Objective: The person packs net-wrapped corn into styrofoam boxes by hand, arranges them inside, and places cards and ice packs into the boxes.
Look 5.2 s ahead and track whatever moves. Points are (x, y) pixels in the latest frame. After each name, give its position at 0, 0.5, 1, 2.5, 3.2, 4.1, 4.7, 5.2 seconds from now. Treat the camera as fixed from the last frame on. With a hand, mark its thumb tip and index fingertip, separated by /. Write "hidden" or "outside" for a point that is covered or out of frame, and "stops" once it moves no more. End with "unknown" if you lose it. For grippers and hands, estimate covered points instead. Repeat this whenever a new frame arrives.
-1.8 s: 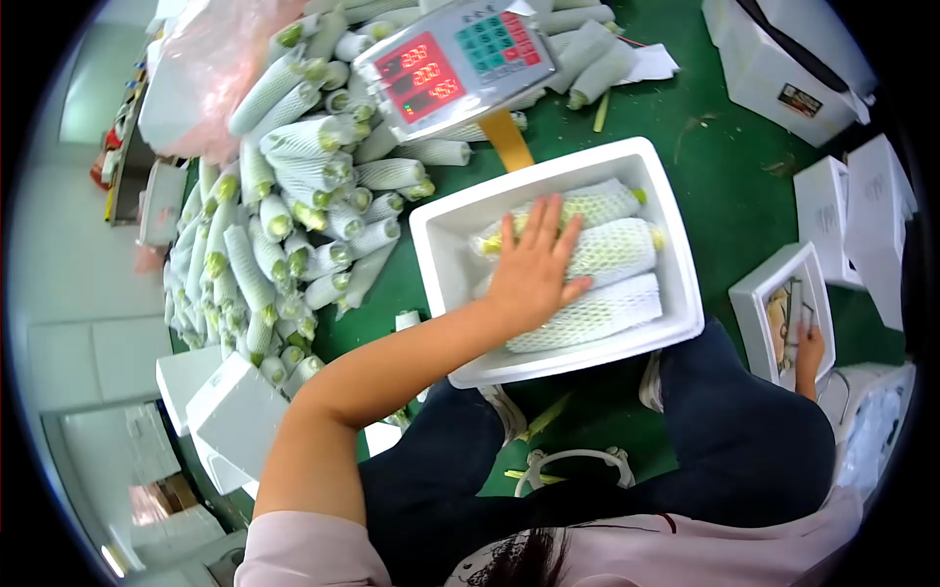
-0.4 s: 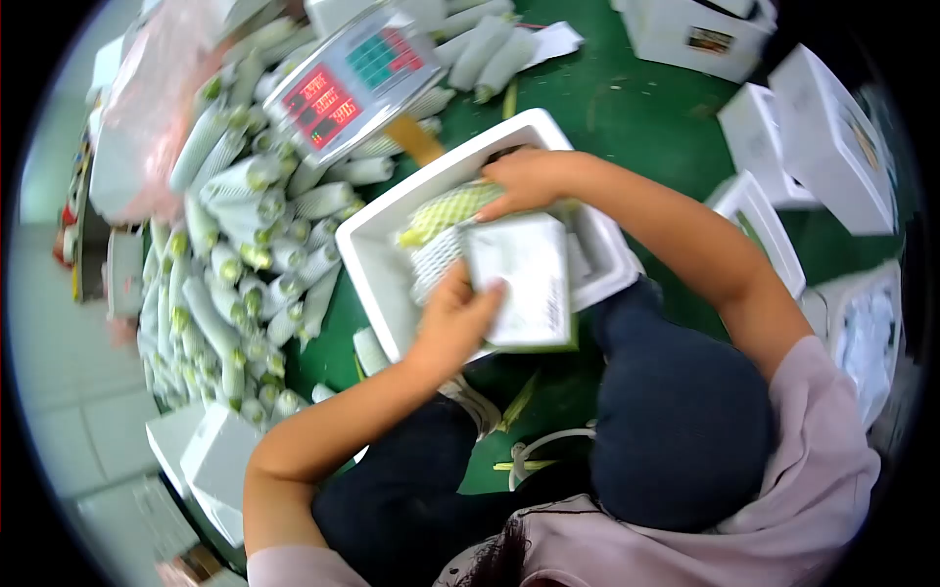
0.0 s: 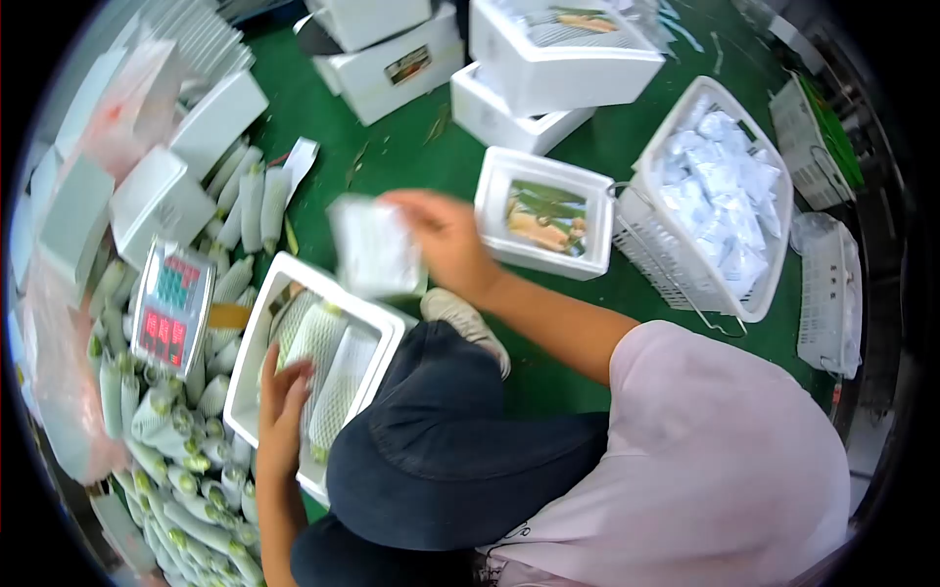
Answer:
white styrofoam box: (313, 367) (313, 367) (313, 367) (385, 176) (357, 212) (330, 193) stops
white styrofoam box: outside outside outside outside outside (316, 367) (281, 392) (281, 392)
net-wrapped corn: hidden hidden hidden hidden hidden (170, 457) (176, 448) (304, 370)
left hand: (298, 382)/(278, 345) (316, 507)/(317, 488) (333, 557)/(328, 538) (395, 559)/(392, 554) outside (173, 471)/(170, 472) (153, 457)/(147, 451) (163, 415)/(175, 416)
right hand: (403, 225)/(384, 208) (664, 213)/(671, 198) (674, 171)/(705, 154) (408, 201)/(392, 169) (310, 281)/(267, 278) (377, 385)/(343, 377) (242, 380)/(216, 351) (320, 342)/(291, 338)

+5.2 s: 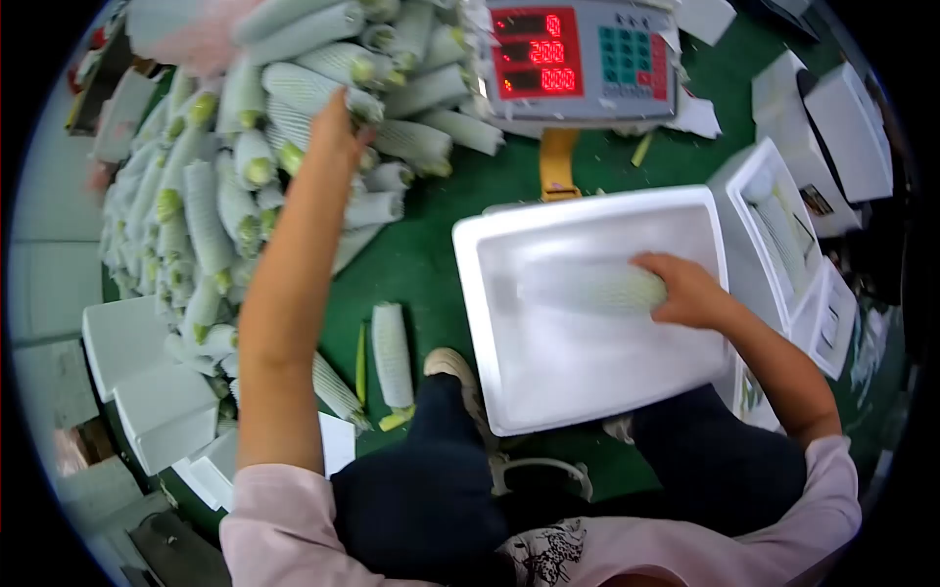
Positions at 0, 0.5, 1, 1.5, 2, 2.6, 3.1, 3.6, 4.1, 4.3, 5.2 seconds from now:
net-wrapped corn: (590, 286) (583, 243) (583, 243) (583, 243) (583, 243) (583, 243) (583, 243) (583, 243) (583, 243) (583, 243) hidden
net-wrapped corn: (320, 92) (457, 185) (582, 288) (573, 305) (573, 305) (573, 305) (573, 305) (573, 305) (573, 305) hidden hidden
net-wrapped corn: (391, 357) (391, 357) (389, 340) (525, 427) (598, 331) hidden hidden (602, 334) stops
net-wrapped corn: (335, 390) (335, 390) (335, 390) (335, 390) (327, 375) (563, 329) (522, 335) stops
net-wrapped corn: hidden hidden hidden hidden hidden hidden (295, 137) (300, 114) (608, 294) (553, 295) hidden
net-wrapped corn: hidden hidden hidden hidden hidden hidden hidden hidden hidden (334, 178) (557, 245)
left hand: (339, 87)/(344, 101) (445, 290)/(427, 251) (410, 367)/(370, 351) (535, 444)/(549, 343) (335, 365)/(317, 375) (455, 304)/(533, 313) (486, 365)/(484, 341) (315, 97)/(287, 129) (365, 194)/(328, 189) (348, 155)/(322, 173) (410, 156)/(425, 118)
right hand: (659, 310)/(635, 262) (631, 304)/(601, 294) (636, 305)/(612, 267) (579, 382)/(533, 380) (636, 331)/(615, 311) (652, 277)/(629, 274) (571, 369)/(542, 376) (570, 361)/(537, 332) (596, 352)/(561, 239) (582, 332)/(538, 286) (588, 257)/(543, 233)

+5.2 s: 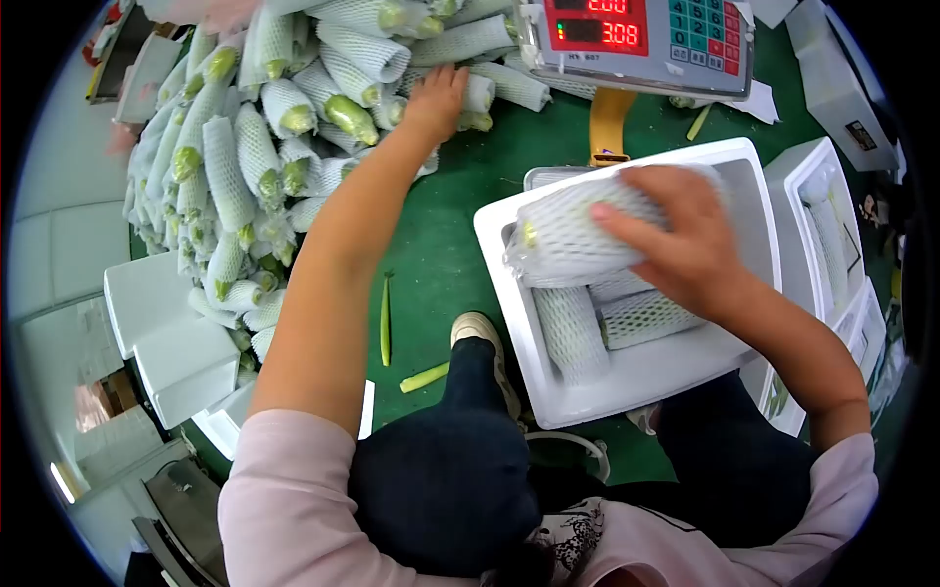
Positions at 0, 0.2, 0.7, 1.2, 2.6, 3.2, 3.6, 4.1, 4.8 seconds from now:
net-wrapped corn: (646, 316) (646, 316) hidden hidden hidden hidden hidden hidden (749, 334)
net-wrapped corn: hidden hidden (652, 253) (643, 250) (604, 197) stops
net-wrapped corn: (609, 225) (615, 228) (677, 323) (677, 323) (677, 323) (677, 323) (677, 323) (626, 281) (609, 252)
net-wrapped corn: (455, 91) (454, 91) (419, 223) (900, 219) (635, 317) (635, 317) (642, 296) (630, 298) (630, 310)
left hand: (447, 108)/(464, 67) (447, 107)/(457, 73) (388, 313)/(337, 148) (627, 292)/(616, 229) (528, 200)/(439, 68) (673, 350)/(719, 311) (663, 330)/(716, 311) (654, 324)/(679, 285) (625, 414)/(661, 260)
right hand: (643, 242)/(597, 210) (629, 240)/(584, 223) (690, 362)/(702, 295) (835, 299)/(860, 195) (832, 234)/(835, 200) (826, 265)/(819, 246) (732, 330)/(732, 328) (687, 340)/(707, 304) (799, 453)/(797, 313)

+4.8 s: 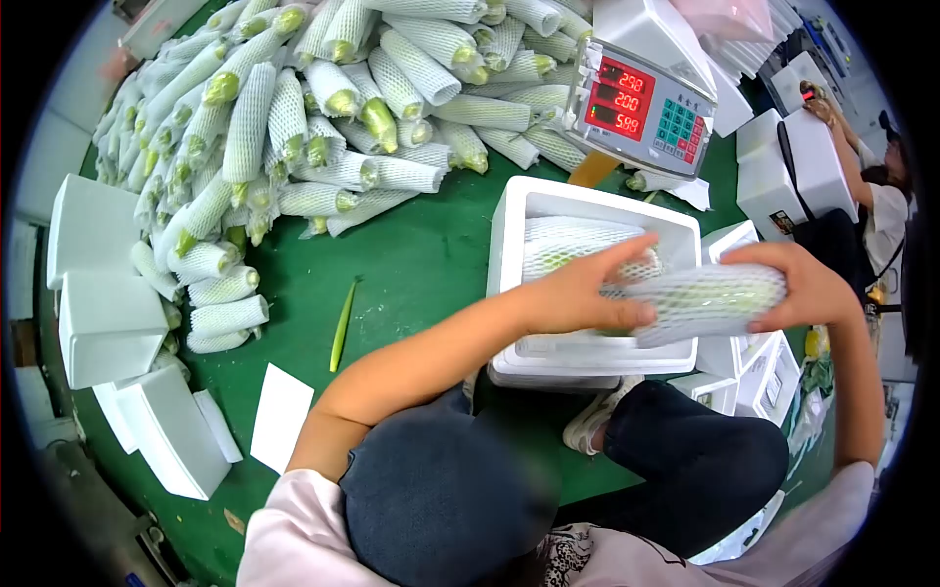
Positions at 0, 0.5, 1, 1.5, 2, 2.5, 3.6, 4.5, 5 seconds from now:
white styrofoam box: (595, 279) (595, 279) (595, 279) (595, 279) (595, 279) (595, 279) (595, 279) (595, 279) (618, 295)
printed corn card: hidden hidden hidden hidden hidden hidden (699, 405) (561, 254) (587, 253)
net-wrapped corn: (698, 304) (361, 278) (352, 293) (360, 281) stops
net-wrapped corn: (593, 320) (593, 327) (593, 327) (596, 318) (577, 309) (579, 272) (616, 331) stops
net-wrapped corn: (463, 145) (463, 145) (468, 140) (667, 242) (695, 346) (589, 322) hidden hidden hidden
left hand: (649, 318)/(648, 247) (359, 331)/(348, 291) (343, 343)/(333, 314) (604, 335)/(606, 300) (606, 323)/(584, 286) (606, 288)/(587, 266) (445, 270)/(451, 261) (516, 315)/(510, 288) (592, 312)/(594, 274)
right hand: (754, 339)/(729, 268) (469, 150)/(483, 146) (440, 141)/(460, 148) (728, 321)/(696, 255) (743, 334)/(719, 320) (629, 340)/(622, 310) (688, 420)/(697, 409) (580, 319)/(579, 273) (738, 396)/(747, 381)

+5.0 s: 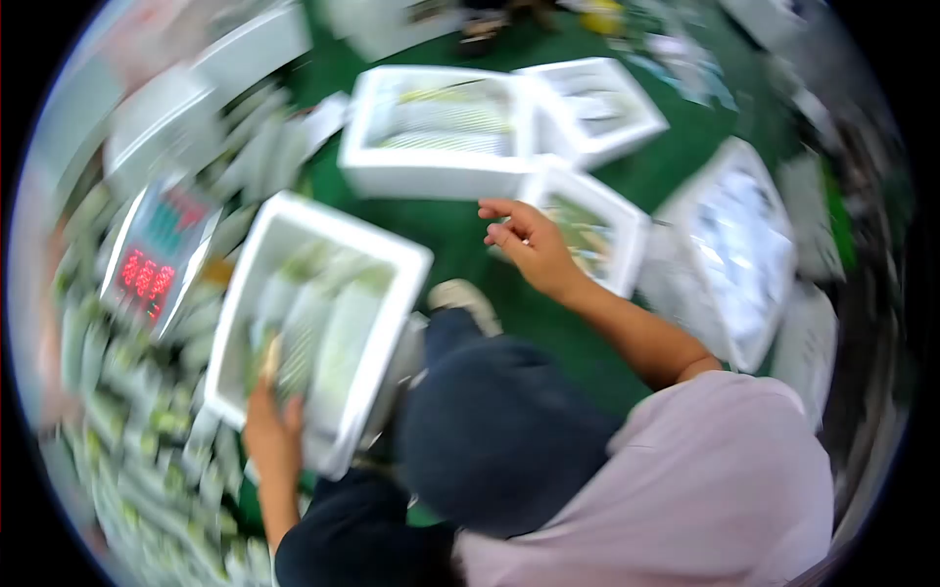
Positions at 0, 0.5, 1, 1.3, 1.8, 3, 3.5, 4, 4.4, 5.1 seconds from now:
white styrofoam box: (316, 332) (324, 336) (288, 369) (288, 369) (305, 333) hidden (419, 127) stops
white styrofoam box: outside outside outside outside hidden hidden outside (219, 452) (299, 357) (276, 350)
white ice pack: hidden (715, 251) (724, 192) (288, 242) (305, 272) hidden hidden hidden hidden hidden
net-wrapped corn: hidden hidden hidden hidden hidden hidden hidden (70, 365) (70, 365) (53, 385)
left hand: (290, 400)/(263, 378) (240, 446)/(232, 429) (248, 495)/(226, 477) (300, 404)/(265, 372) (305, 438)/(284, 414) unknown
right hand: (496, 235)/(488, 207) (702, 268)/(714, 250) (732, 213)/(749, 189) (322, 298)/(297, 239) (383, 333)/(364, 337) unknown

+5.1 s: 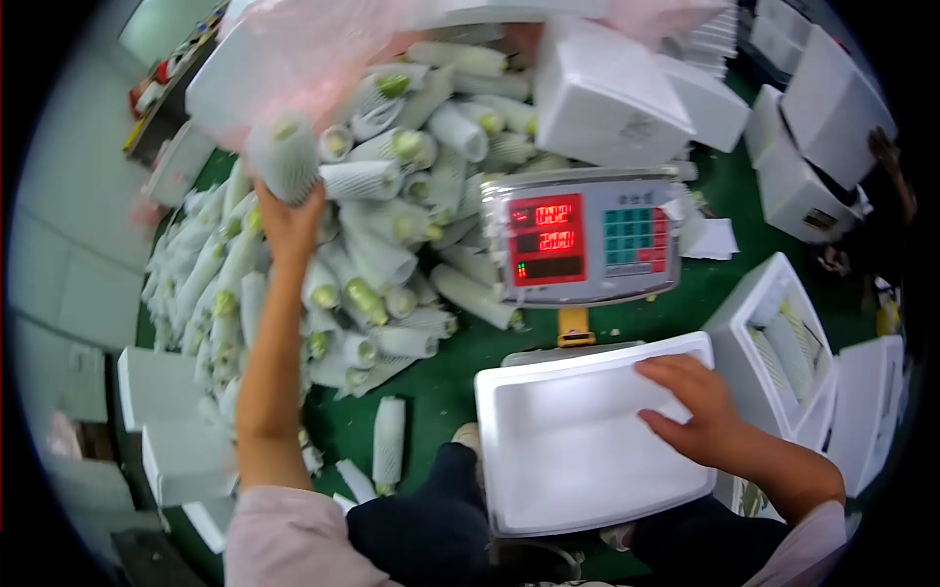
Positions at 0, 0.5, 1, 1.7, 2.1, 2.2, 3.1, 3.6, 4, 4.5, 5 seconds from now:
net-wrapped corn: (388, 442) (388, 442) (388, 442) (388, 442) (389, 435) (389, 429) (537, 481) (538, 467) (558, 456) (590, 458) (594, 458)
net-wrapped corn: (285, 154) (565, 446) (614, 409) (578, 388) stops
net-wrapped corn: (360, 181) (365, 174) (389, 337) (532, 497) (576, 426) (572, 430) (577, 421) stops
net-wrapped corn: (474, 296) (474, 296) (474, 296) (474, 296) (474, 296) (474, 296) (474, 296) (475, 296) (441, 303) (669, 420) (662, 403)
left hand: (325, 193)/(300, 173) (340, 201)/(354, 158) (405, 372)/(438, 328) (472, 426)/(501, 439) (394, 440)/(367, 425) (401, 449)/(367, 433) (469, 501)/(467, 497) (469, 305)/(483, 290) (476, 312)/(449, 291) (548, 487)/(572, 470) (552, 483)/(569, 474)
right hand: (641, 424)/(636, 370) (601, 466)/(567, 429) (617, 421)/(587, 392) (565, 491)/(524, 480) (583, 456)/(558, 417) (576, 455)/(550, 421) (558, 498)/(534, 451) (563, 471)/(539, 456) (599, 421)/(583, 409) (658, 430)/(677, 382) (650, 469)/(643, 436)

